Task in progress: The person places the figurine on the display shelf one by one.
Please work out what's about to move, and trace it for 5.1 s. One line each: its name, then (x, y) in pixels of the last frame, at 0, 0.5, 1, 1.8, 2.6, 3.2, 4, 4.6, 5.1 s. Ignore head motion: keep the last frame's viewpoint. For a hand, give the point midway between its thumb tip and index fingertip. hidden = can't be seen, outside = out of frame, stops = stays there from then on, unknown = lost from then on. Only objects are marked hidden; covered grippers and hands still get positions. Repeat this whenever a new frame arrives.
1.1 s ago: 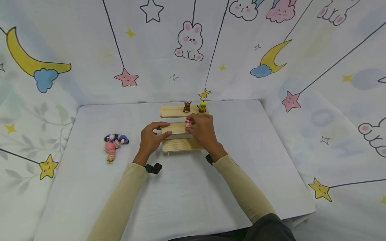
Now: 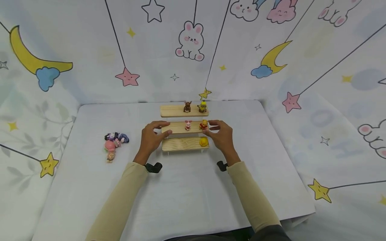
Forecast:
blue and white figurine: (124, 138) (124, 138) (124, 138) (124, 137) (127, 135) (137, 123) (157, 110) (167, 108) (168, 108)
left hand: (171, 127) (163, 126) (142, 126) (129, 136) (130, 136) (142, 123) (162, 108) (171, 107) (173, 107)

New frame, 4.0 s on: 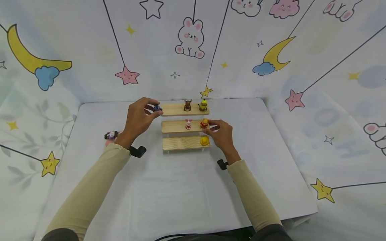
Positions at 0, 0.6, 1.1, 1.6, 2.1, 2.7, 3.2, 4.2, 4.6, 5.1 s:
blue and white figurine: (157, 108) (166, 107) stops
left hand: (161, 107) (171, 106) (173, 106) (173, 107) (171, 107) (145, 111) (122, 118) (113, 130) (114, 133) (111, 133)

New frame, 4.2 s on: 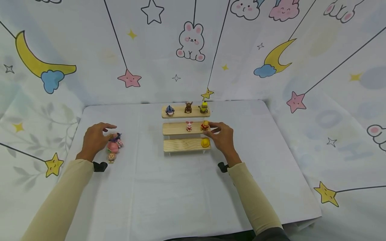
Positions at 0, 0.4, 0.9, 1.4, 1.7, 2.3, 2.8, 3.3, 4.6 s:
purple and black figurine: (116, 137) (115, 136) (112, 136) (113, 127) (119, 124) (135, 121) (149, 122) (164, 124) (170, 127)
left hand: (116, 131) (116, 135) (114, 135) (114, 127) (119, 124) (138, 122) (153, 123) (169, 126) (174, 128)

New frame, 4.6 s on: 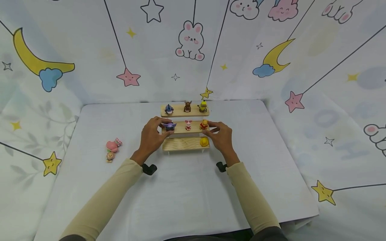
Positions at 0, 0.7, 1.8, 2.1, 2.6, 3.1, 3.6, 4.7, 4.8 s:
pink figurine with green and white top: (113, 146) (113, 146) (113, 146) (114, 145) (115, 144) (119, 139) (120, 136) (133, 132) (134, 132)
left hand: (173, 127) (157, 128) (118, 144) (115, 147) (115, 144) (121, 136) (122, 135) (134, 132) (135, 132)

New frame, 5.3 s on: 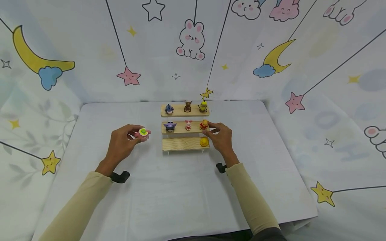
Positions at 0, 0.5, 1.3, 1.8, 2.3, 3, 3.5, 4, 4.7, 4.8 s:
pink figurine with green and white top: (143, 134) (153, 137) (180, 140) (187, 140) stops
left hand: (144, 133) (155, 137) (182, 141) (189, 140) (190, 140) (181, 142) (150, 143) (116, 148) (113, 155) (114, 156)

